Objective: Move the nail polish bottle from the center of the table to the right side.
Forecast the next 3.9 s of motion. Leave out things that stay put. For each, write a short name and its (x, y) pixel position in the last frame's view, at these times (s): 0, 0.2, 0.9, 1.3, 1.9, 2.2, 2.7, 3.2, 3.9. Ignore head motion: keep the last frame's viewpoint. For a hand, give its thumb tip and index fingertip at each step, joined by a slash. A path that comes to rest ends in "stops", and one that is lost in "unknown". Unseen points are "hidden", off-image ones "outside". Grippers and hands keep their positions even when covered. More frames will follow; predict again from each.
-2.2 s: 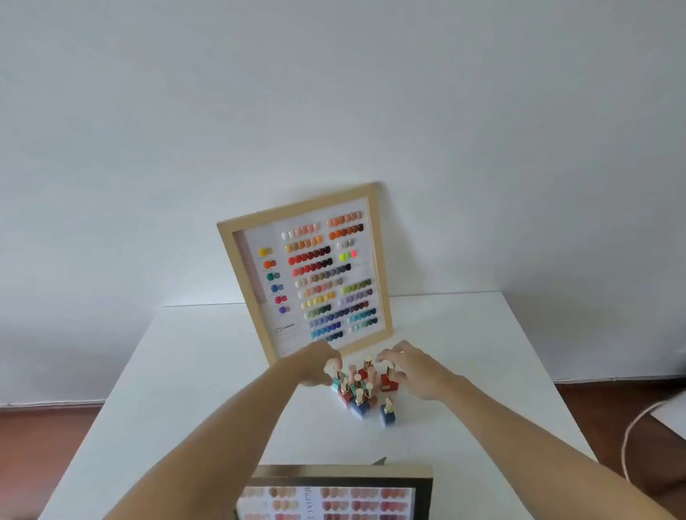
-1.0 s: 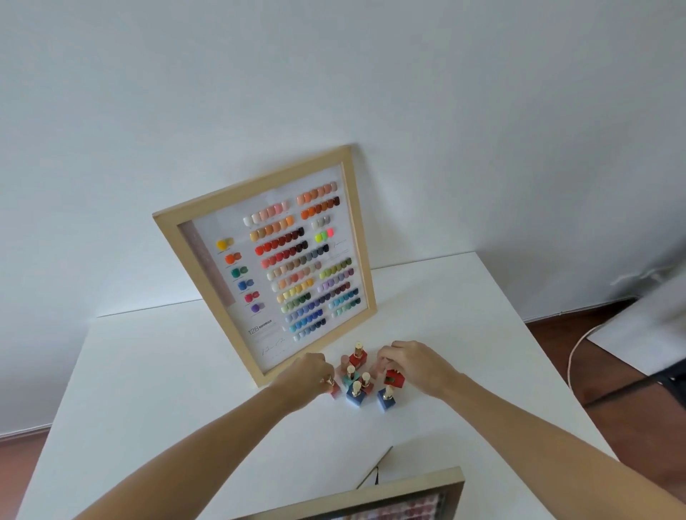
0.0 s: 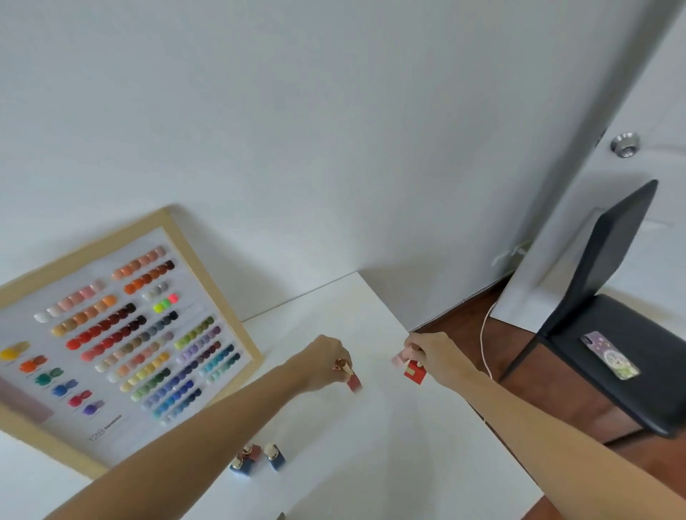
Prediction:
dark blue nail polish bottle: (275, 458) (275, 458) (275, 458) (275, 458) (275, 458) (275, 458) (261, 458) (324, 430) (427, 401)
dusty rose nail polish bottle: (353, 382) (382, 370) (393, 368) stops
dusty rose nail polish bottle: (253, 451) (253, 451) (253, 451) (253, 451) (253, 451) (253, 451) (281, 435) (309, 418) (415, 388)
turquoise nail polish bottle: (227, 451) (227, 451) (227, 451) (227, 451) (227, 451) (227, 451) (225, 458) (226, 435) (365, 397)
pale pink nail polish bottle: (400, 359) (402, 353) (403, 348) stops
pale pink nail polish bottle: (222, 438) (222, 438) (222, 438) (222, 438) (222, 438) (222, 438) (216, 439) (210, 441) (350, 401)
left hand: (345, 373)/(347, 369) (377, 362)/(377, 361) (391, 359)/(394, 354) (379, 363)/(384, 333) (200, 441)/(218, 416) (223, 449)/(236, 428) (222, 446)/(233, 428) (218, 416)/(226, 408) (363, 381)/(363, 376)
right hand: (410, 349)/(412, 355) (411, 340)/(409, 345) (414, 349)/(401, 341) (411, 351)/(402, 326) (287, 439)/(279, 419) (261, 460)/(242, 438) (248, 447)/(240, 441) (319, 406)/(315, 406) (427, 377)/(419, 379)

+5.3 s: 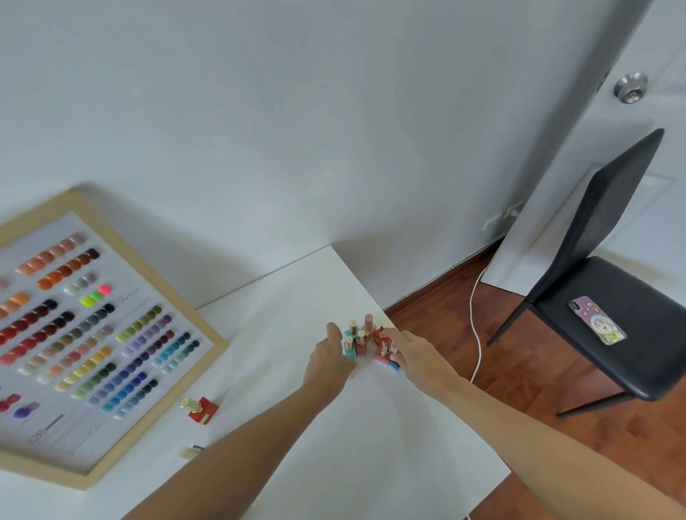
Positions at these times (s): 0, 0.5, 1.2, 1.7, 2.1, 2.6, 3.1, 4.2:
red nail polish bottle: (202, 410) (202, 410) (202, 410) (199, 414) (256, 405) (383, 398) (418, 353) (399, 342)
blue nail polish bottle: (195, 451) (198, 455) (201, 461) (194, 463) (215, 444) (328, 402) (376, 382) (377, 372)
left hand: (348, 358)/(339, 339) (319, 362)/(304, 338) (191, 466)/(202, 455) (182, 455)/(192, 445) (200, 434)/(205, 427) (319, 392)/(324, 389) (378, 373)/(378, 368) (340, 363)/(339, 336)
right hand: (394, 353)/(383, 331) (379, 355)/(365, 334) (219, 405)/(207, 397) (208, 404)/(188, 409) (263, 391)/(253, 389) (393, 383)/(388, 383) (419, 344)/(418, 337) (404, 328)/(395, 313)

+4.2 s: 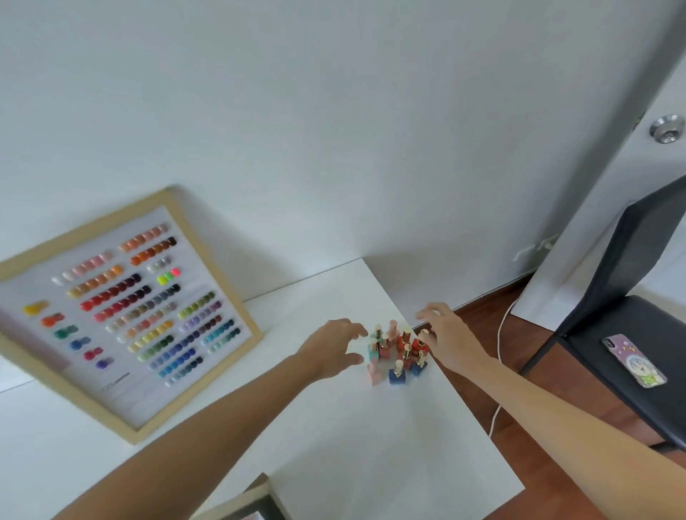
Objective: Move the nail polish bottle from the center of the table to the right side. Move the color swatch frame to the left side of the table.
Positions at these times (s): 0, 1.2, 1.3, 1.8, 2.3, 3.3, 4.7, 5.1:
small nude-tone swatch frame: (249, 508) outside outside outside outside outside outside outside
left hand: (364, 355)/(365, 332) outside outside outside outside outside (44, 375)/outside (50, 373)/outside
right hand: (425, 332)/(417, 319) outside/(248, 499) outside/(248, 487) outside/(137, 472) outside outside (200, 312)/(189, 262) (211, 287)/(192, 237)

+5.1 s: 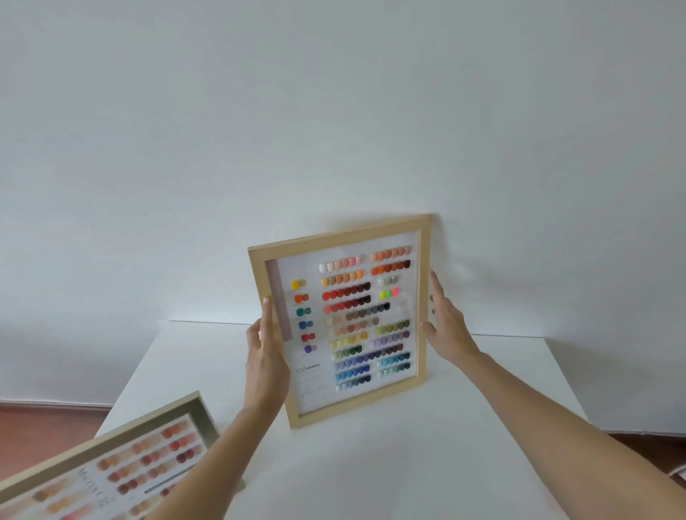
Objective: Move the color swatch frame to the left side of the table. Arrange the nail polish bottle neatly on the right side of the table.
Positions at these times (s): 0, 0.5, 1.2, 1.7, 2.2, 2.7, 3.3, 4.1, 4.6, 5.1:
large wooden color swatch frame: (346, 319) (357, 308) (368, 289) (358, 286) stops
red nail polish bottle: (636, 503) (636, 503) (636, 503) (636, 503) (636, 503) (636, 503) (640, 499) (628, 491) hidden hidden
turquoise nail polish bottle: hidden hidden hidden hidden hidden (613, 498) (590, 477) (561, 446) hidden hidden
left hand: (280, 343)/(266, 298) (283, 318)/(277, 271) (294, 294)/(294, 249) (301, 298)/(294, 251) (389, 344)/(397, 304) (553, 445)/(561, 413) (567, 457)/(593, 462) (548, 428)/(545, 426) (587, 430)/(577, 426) (567, 440)/(573, 438)
right hand: (420, 320)/(431, 268) (428, 315)/(442, 265) (435, 302)/(456, 259) (440, 308)/(463, 260) (535, 368)/(528, 354) outside (678, 505)/(667, 491) (652, 477)/(653, 479) (628, 456)/(633, 468) (629, 467)/(629, 468)

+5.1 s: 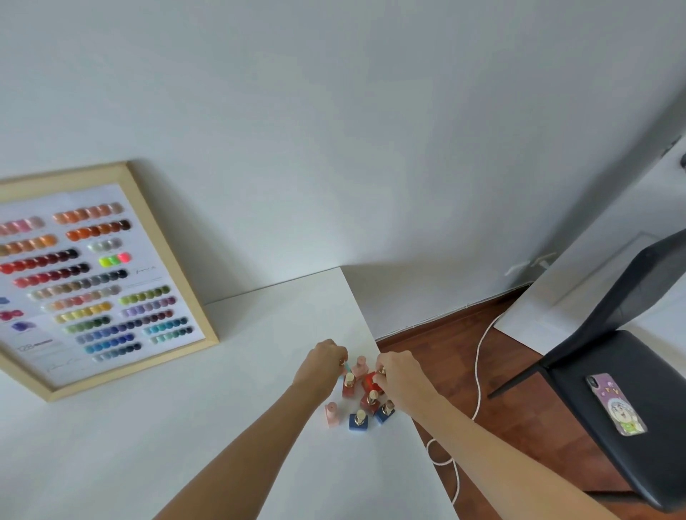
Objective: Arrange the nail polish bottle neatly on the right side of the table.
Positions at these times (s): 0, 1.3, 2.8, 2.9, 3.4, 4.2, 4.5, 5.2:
red nail polish bottle: (371, 382) (327, 278) (322, 263) stops
red nail polish bottle: hidden (329, 285) (326, 272) stops
dusty rose nail polish bottle: (348, 387) (348, 387) (348, 387) (348, 387) (348, 387) (348, 387) (345, 388) (319, 393)
dusty rose nail polish bottle: (371, 402) (371, 402) (371, 402) (371, 402) (371, 402) (369, 403) (367, 401) (328, 385)
teal nail polish bottle: hidden (304, 286) (308, 270) stops
turquoise nail polish bottle: hidden (305, 291) (313, 277) stops
left hand: (335, 362)/(344, 357) (300, 285)/(306, 282) (310, 287)/(310, 282) (310, 287)/(309, 281) (306, 299)/(290, 285) (329, 383)/(354, 370) (334, 379)/(350, 384) (312, 387)/(315, 380)
right hand: (374, 369)/(378, 368) (336, 273)/(335, 276) (332, 274)/(327, 275) (333, 274)/(327, 275) (346, 289)/(350, 283) (366, 398)/(377, 393) (371, 398)/(374, 394) (332, 371)/(329, 368)

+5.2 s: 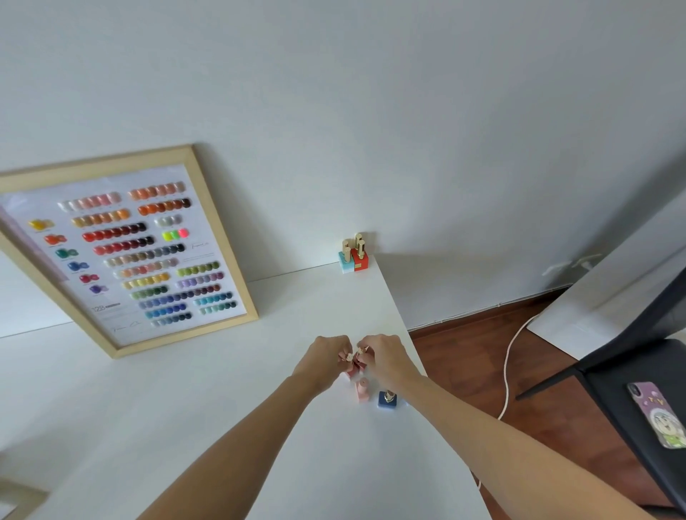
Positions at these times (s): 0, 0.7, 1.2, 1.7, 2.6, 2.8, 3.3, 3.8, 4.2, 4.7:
dark blue nail polish bottle: (411, 392) (409, 390) (387, 385) (382, 388) (341, 289) (332, 272) (328, 255) (331, 256) stops
blue nail polish bottle: (388, 399) (388, 399) (388, 399) (385, 401) (345, 298) (337, 280) (332, 265) stops
dusty rose nail polish bottle: (350, 371) (363, 361) (341, 360) (338, 358) (312, 289) hidden hidden hidden (320, 260) (320, 260)
dusty rose nail polish bottle: (359, 365) (346, 369) (336, 372) (335, 371) (313, 300) (317, 284) (323, 266) stops
left hand: (346, 363)/(348, 357) (357, 352)/(359, 352) (329, 352)/(333, 352) (324, 354)/(328, 360) (306, 278)/(308, 282) (303, 272)/(305, 268) (311, 257)/(313, 257) (324, 251)/(323, 252) (327, 279)/(308, 267) (329, 273)/(324, 275)
right hand: (366, 350)/(362, 347) (422, 384)/(411, 381) (395, 375)/(399, 387) (396, 383)/(395, 389) (353, 275)/(348, 277) (344, 258)/(341, 260) (344, 246)/(337, 252) (340, 247)/(337, 253) (367, 247)/(362, 241) (360, 261)/(359, 258)

